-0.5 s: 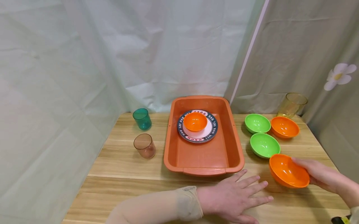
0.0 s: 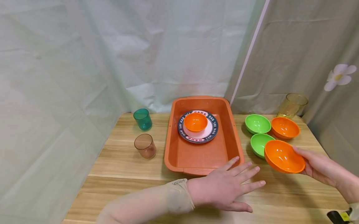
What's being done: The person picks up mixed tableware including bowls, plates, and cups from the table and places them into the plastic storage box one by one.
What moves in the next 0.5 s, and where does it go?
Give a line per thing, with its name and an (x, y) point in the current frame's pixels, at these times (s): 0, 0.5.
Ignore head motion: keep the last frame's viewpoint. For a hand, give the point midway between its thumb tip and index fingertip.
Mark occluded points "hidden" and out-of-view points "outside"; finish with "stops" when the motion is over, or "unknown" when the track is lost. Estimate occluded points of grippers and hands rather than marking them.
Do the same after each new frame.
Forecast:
left hand: (253, 198) (237, 178)

